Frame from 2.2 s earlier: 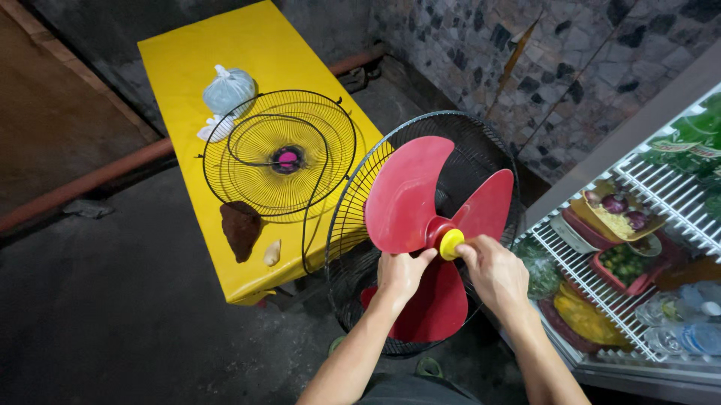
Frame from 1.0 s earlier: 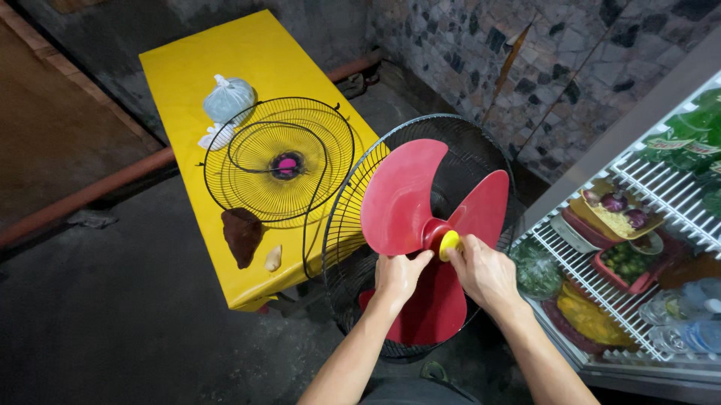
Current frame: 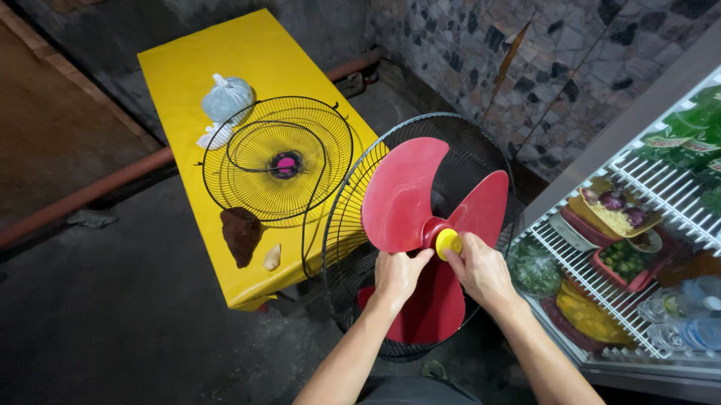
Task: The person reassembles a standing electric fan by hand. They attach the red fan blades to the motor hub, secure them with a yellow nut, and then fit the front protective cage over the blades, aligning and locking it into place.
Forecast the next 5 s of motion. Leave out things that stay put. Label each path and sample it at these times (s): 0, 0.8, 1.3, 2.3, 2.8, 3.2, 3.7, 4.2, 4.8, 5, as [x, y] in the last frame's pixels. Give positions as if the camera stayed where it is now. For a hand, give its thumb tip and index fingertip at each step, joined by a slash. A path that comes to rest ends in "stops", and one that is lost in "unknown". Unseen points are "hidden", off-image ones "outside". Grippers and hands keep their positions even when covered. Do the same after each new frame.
right hand: [446, 252]/[461, 239] [445, 256]/[459, 243] [450, 242]/[472, 246] [448, 255]/[459, 240] [460, 253]/[471, 235] [447, 255]/[458, 244] [462, 244]/[475, 244] [449, 263]/[446, 251] [448, 247]/[463, 248] [448, 258]/[455, 238]

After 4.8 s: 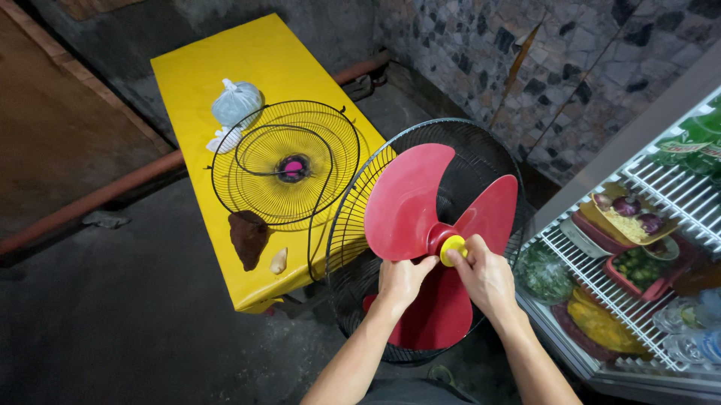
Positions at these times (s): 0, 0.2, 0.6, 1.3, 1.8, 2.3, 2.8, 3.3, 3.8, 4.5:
right hand: [451, 252]/[467, 252] [451, 264]/[457, 243] [469, 265]/[462, 254] [450, 262]/[458, 242] [472, 245]/[473, 244] [447, 262]/[462, 248] [457, 269]/[450, 260] [451, 245]/[454, 256] [451, 264]/[452, 243] [459, 243]/[454, 264]

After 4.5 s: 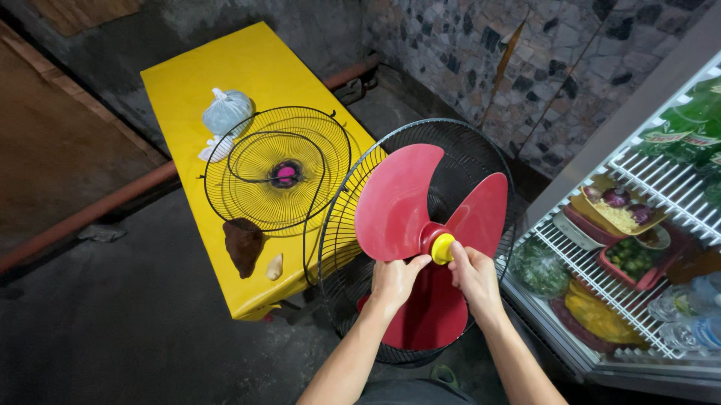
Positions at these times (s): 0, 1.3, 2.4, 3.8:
right hand: [456, 244]/[452, 265] [449, 247]/[455, 255] [453, 251]/[458, 262] [442, 258]/[455, 246]

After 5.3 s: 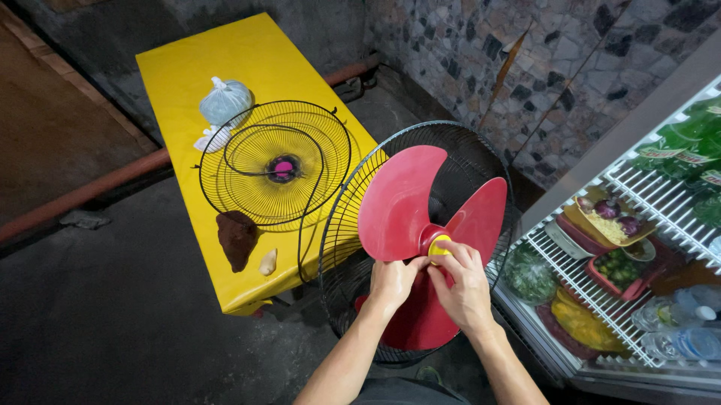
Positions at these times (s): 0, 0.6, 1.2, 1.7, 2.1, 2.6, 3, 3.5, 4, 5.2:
yellow blade nut: [439, 247] [440, 248] [440, 248] [440, 248] [441, 248] [442, 247] [440, 248] [441, 249] [441, 249] [455, 284]
standing fan with red blades: [428, 237] [427, 237] [426, 237] [427, 237] [427, 236] [428, 237] [428, 237] [428, 238] [429, 239] [412, 245]
left hand: [427, 258]/[413, 245] [426, 259]/[412, 244] [426, 258]/[413, 242] [427, 259]/[412, 241] [428, 259]/[413, 243] [427, 259]/[413, 242] [427, 260]/[415, 244] [427, 260]/[416, 242] [424, 261]/[417, 243] [383, 286]/[385, 244]
right hand: [432, 269]/[435, 253] [442, 248]/[451, 256] [439, 260]/[447, 239] [447, 245]/[455, 254] [439, 250]/[452, 250] [441, 260]/[452, 246] [443, 243]/[447, 261] [436, 248]/[451, 258] [434, 256]/[454, 257] [495, 319]/[502, 322]

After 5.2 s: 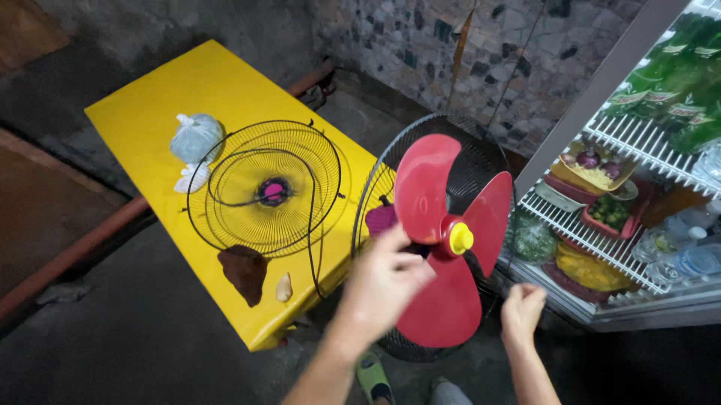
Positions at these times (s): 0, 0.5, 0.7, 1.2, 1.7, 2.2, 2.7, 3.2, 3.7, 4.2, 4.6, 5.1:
standing fan with red blades: [442, 231] [471, 253] [475, 261] [467, 254] [455, 240] stops
black power cord: [311, 178] [311, 178] [311, 178] [311, 178] [311, 178] [311, 178] [307, 198] [274, 156] [273, 155] [302, 171] [392, 174] [405, 217]
left hand: [426, 275]/[414, 236] [427, 209]/[428, 189] [453, 222]/[457, 202] [454, 230]/[441, 206] [308, 221]/[299, 213] [262, 243]/[267, 250] [291, 242]/[295, 238] [265, 174]/[264, 171] [278, 147]/[285, 148] [304, 177]/[308, 170] [393, 133]/[396, 128] [400, 191]/[395, 197]
right hand: [516, 283]/[523, 285] [458, 314]/[458, 313] [440, 311]/[436, 312] [459, 312]/[466, 312] [439, 379]/[427, 377] [296, 335]/[290, 320] [303, 253]/[316, 241] [324, 170]/[318, 164] [312, 209]/[307, 200] [327, 215]/[342, 205] [347, 234]/[351, 217] [364, 235]/[385, 218]

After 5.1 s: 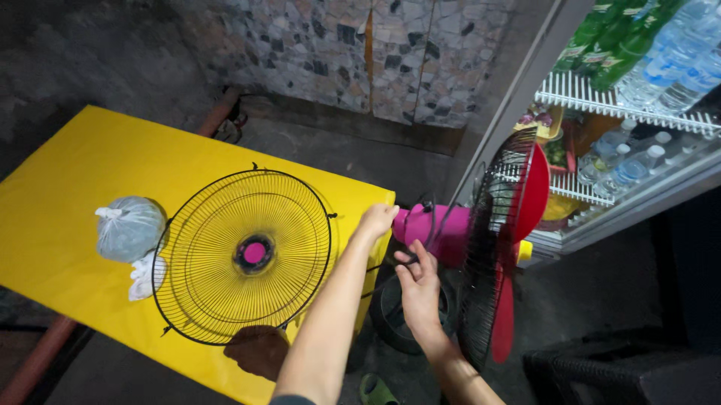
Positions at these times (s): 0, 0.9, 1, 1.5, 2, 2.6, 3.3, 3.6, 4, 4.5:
black power cord: [426, 234] [409, 279] stops
black wire front cage with pink center: [252, 253] [245, 254] [236, 248] [184, 266] outside [583, 359] [657, 336] [693, 394] [673, 302] [604, 263]
left hand: [399, 207]/[393, 215] [299, 287]/[298, 282] [282, 269]/[282, 268] outside outside outside [538, 379]/[540, 388] outside outside/[623, 367] [551, 383]/[557, 387]
right hand: [400, 269]/[413, 243] [349, 337]/[343, 316] [351, 338]/[344, 319] [356, 343]/[351, 327] [485, 389]/[448, 389] [680, 379]/[641, 382] outside outside outside [718, 123]/[677, 131]

